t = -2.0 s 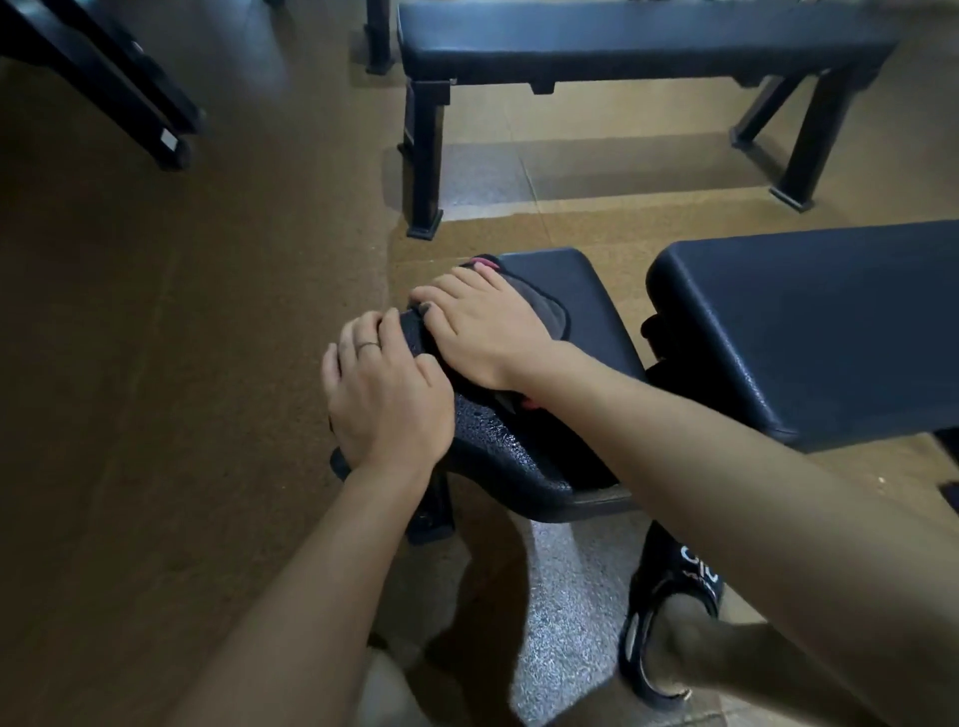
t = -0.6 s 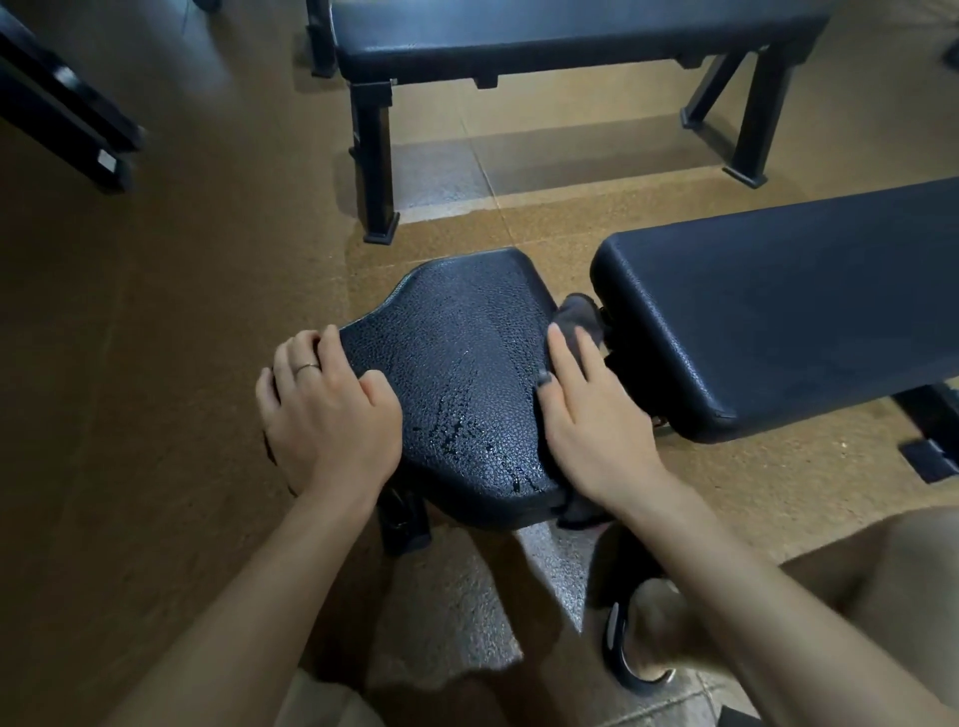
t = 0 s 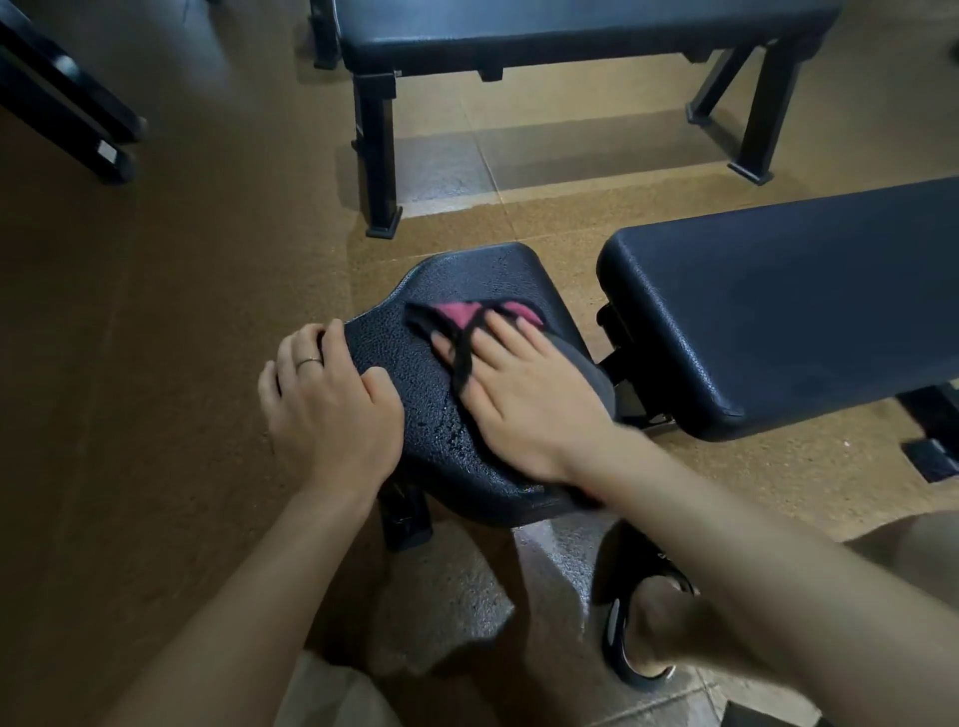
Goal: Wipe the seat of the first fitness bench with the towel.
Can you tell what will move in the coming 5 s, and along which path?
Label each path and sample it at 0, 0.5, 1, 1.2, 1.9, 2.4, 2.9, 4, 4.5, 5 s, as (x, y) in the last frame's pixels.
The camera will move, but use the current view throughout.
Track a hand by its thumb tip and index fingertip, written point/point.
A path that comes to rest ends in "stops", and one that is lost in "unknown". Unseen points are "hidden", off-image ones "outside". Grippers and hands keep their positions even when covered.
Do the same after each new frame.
dark gray and pink towel: (509, 367) (451, 365) (547, 314) (599, 424) (533, 376) (450, 431) (476, 417) (503, 323) (512, 326) (517, 234)
left hand: (361, 374)/(330, 332) (353, 369)/(331, 339) (362, 368)/(333, 329) (361, 371)/(330, 333) (364, 366)/(334, 328) (303, 354)/(327, 327) (294, 364)/(321, 330) stops
right hand: (468, 375)/(448, 335) (410, 390)/(377, 351) (522, 271)/(509, 242) (577, 372)/(578, 321) (495, 400)/(481, 347) (417, 496)/(378, 433) (459, 489)/(423, 423) (496, 313)/(510, 261) (523, 306)/(490, 238) (535, 239)/(550, 218)

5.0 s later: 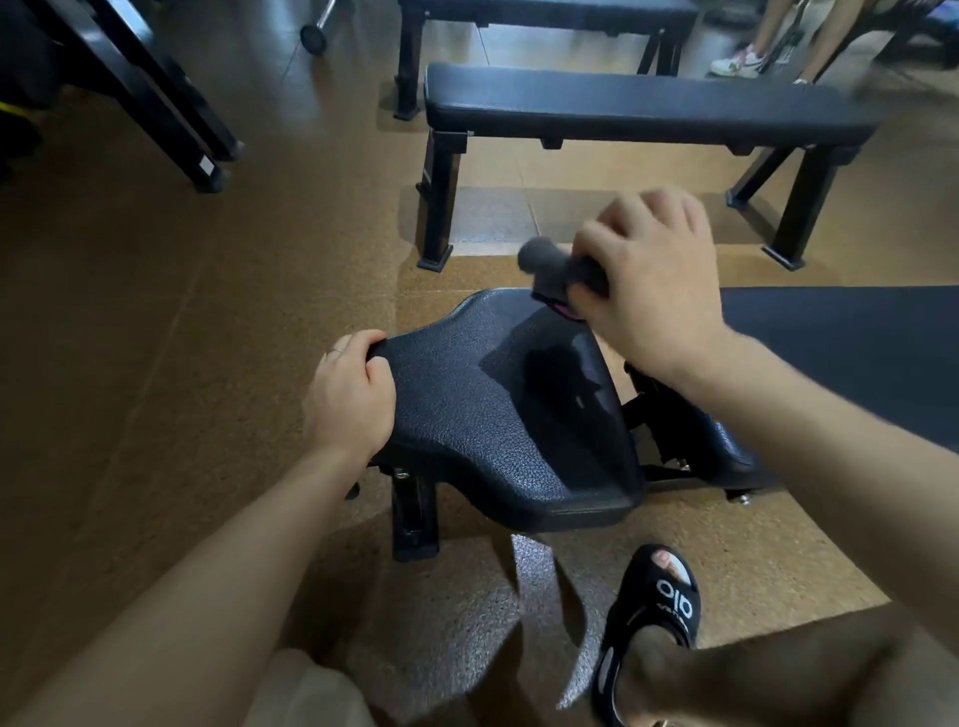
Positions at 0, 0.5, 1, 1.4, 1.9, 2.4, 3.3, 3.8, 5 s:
dark gray and pink towel: (569, 277) (553, 367) (433, 359) (483, 308) (600, 418) (559, 405) (393, 379) (342, 389) (354, 341)
left hand: (365, 362)/(382, 334) (367, 363)/(382, 336) (362, 360)/(380, 336) (361, 363)/(380, 339) (363, 364)/(380, 342) (361, 360)/(377, 340) (310, 377)/(315, 357) (297, 423)/(328, 427) (307, 434)/(326, 413)
right hand: (584, 283)/(598, 269) (505, 376)/(523, 333) (413, 404)/(393, 359) (465, 295)/(469, 306) (588, 409)/(608, 375) (538, 429)/(542, 383) (384, 424)/(368, 368) (342, 438)/(328, 417) (352, 322)/(371, 350)

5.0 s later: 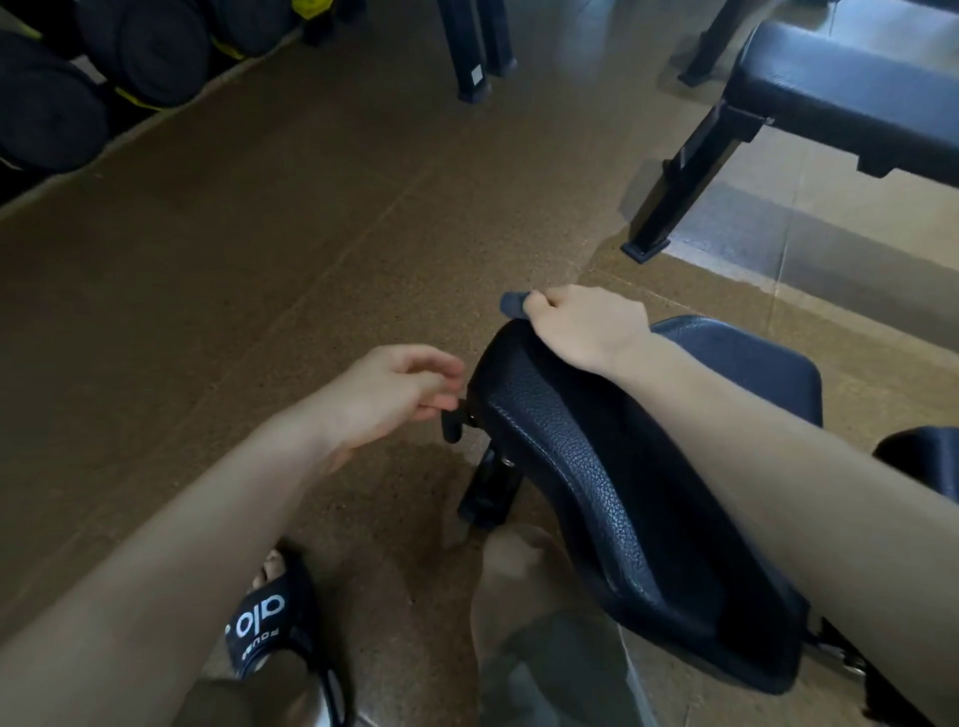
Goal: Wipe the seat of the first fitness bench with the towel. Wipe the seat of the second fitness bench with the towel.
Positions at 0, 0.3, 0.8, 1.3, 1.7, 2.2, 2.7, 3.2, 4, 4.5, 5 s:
dark gray and pink towel: (532, 307) (485, 347) (496, 383) (564, 316) (648, 262) hidden hidden outside outside (834, 71) (814, 53)
left hand: (444, 378)/(471, 366) (447, 310)/(469, 304) (470, 301)/(494, 333) (467, 318)/(473, 306) (498, 123)/(492, 152) unknown
right hand: (541, 287)/(543, 324) (460, 392)/(464, 377) (504, 456)/(476, 423) (552, 299)/(572, 330) (672, 245)/(646, 287) unknown

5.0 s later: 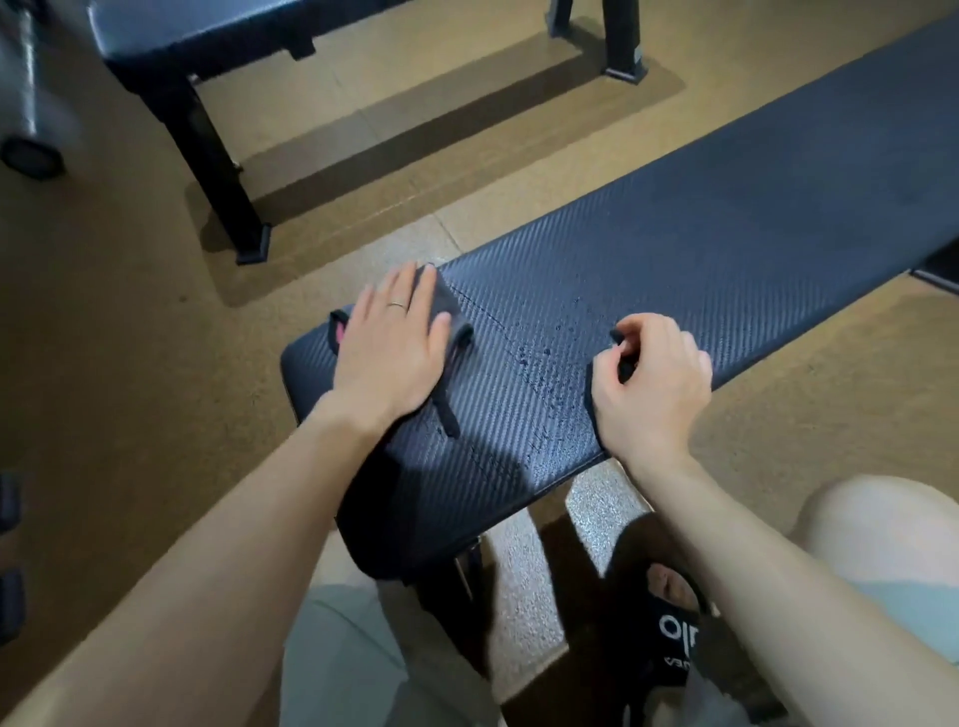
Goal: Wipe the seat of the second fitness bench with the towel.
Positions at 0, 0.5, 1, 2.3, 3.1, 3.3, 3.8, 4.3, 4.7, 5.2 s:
dark gray and pink towel: (408, 337) (405, 338) (376, 380) (428, 533) (556, 398) (577, 419) (591, 360) (411, 388) (456, 272) (432, 298)
left hand: (441, 313)/(423, 267) (440, 320)/(433, 274) (414, 367)/(403, 317) (464, 521)/(406, 487) (603, 393)/(559, 346) (619, 421)/(579, 367) (632, 360)/(589, 310) (447, 370)/(395, 338) (470, 248)/(455, 261) (468, 278)/(428, 288)
right hand: (618, 349)/(619, 338) (618, 346)/(619, 338) (616, 348)/(619, 340) (624, 347)/(611, 332) (654, 295)/(650, 303) (684, 275)/(679, 277) (695, 276)/(688, 276) (687, 279)/(684, 281) (700, 273)/(696, 280) (690, 279)/(689, 282)

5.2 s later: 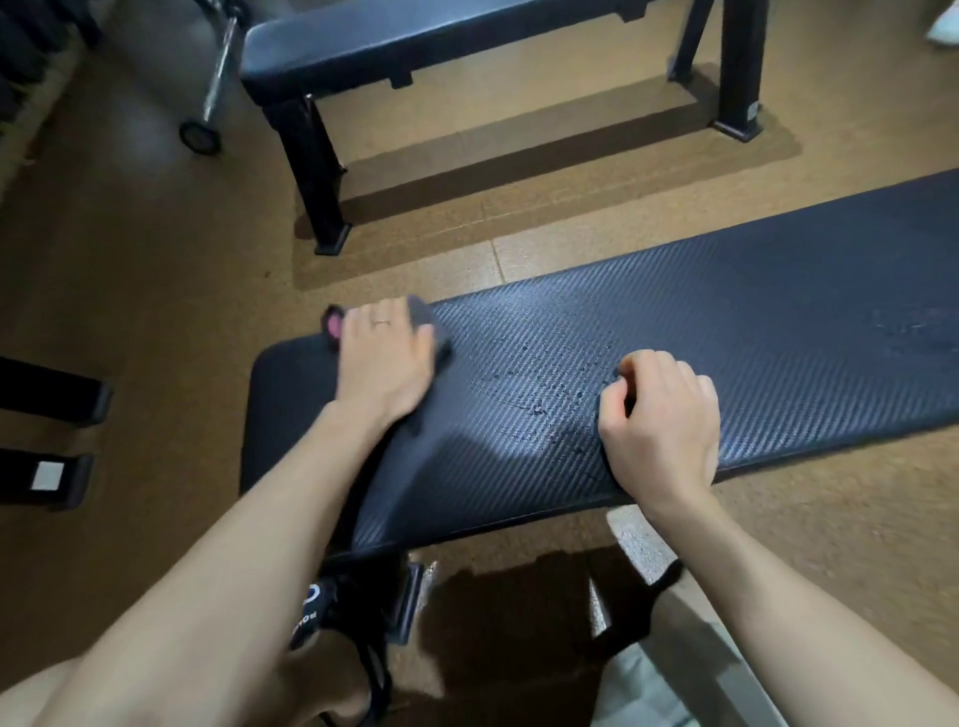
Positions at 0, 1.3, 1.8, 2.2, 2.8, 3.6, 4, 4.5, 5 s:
dark gray and pink towel: (390, 337) (590, 441) (528, 454) (577, 452) (558, 419) (581, 285) (568, 286) (634, 276) (757, 399)
left hand: (420, 328)/(397, 326) (631, 482)/(609, 403) (556, 507)/(552, 421) (595, 503)/(609, 425) (574, 463)/(593, 401) (610, 268)/(572, 275) (583, 278)/(556, 279) (668, 287)/(632, 251) (807, 442)/(764, 367)
right hand: (625, 381)/(626, 384) (731, 349)/(726, 353) (725, 352)/(726, 353) (741, 355)/(748, 320) (757, 354)/(759, 323) (756, 352)/(762, 320) (757, 355)/(766, 322) (762, 354)/(766, 322) (881, 310)/(866, 300)

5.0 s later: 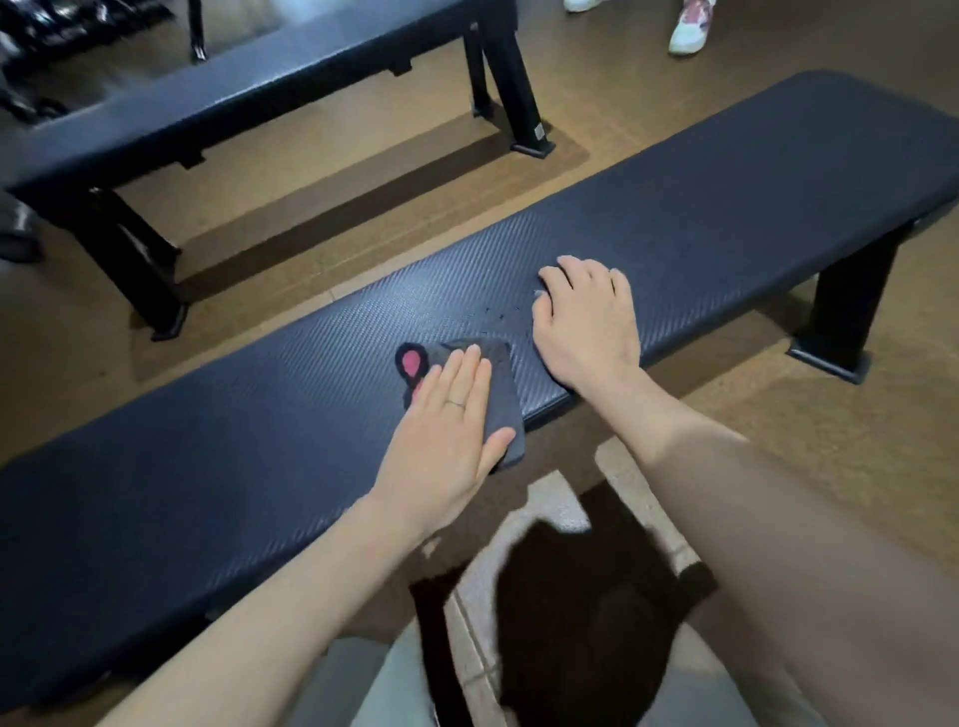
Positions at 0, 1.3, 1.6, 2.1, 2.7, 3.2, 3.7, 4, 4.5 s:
dark gray and pink towel: (465, 397) (464, 363) (393, 389) (415, 323) (395, 296) (451, 272) (453, 402) (537, 363) (551, 353)
left hand: (503, 426)/(474, 366) (493, 379)/(476, 328) (412, 417)/(412, 365) (435, 339)/(426, 296) (396, 288)/(388, 285) (464, 259)/(439, 255) (477, 441)/(471, 382) (551, 402)/(545, 339) (566, 400)/(566, 335)
right hand: (550, 296)/(552, 288) (561, 296)/(554, 278) (562, 299)/(555, 276) (566, 299)/(559, 278) (572, 302)/(563, 276) (568, 303)/(561, 282) (604, 277)/(597, 276) (621, 276)/(610, 267) (627, 275)/(614, 261)

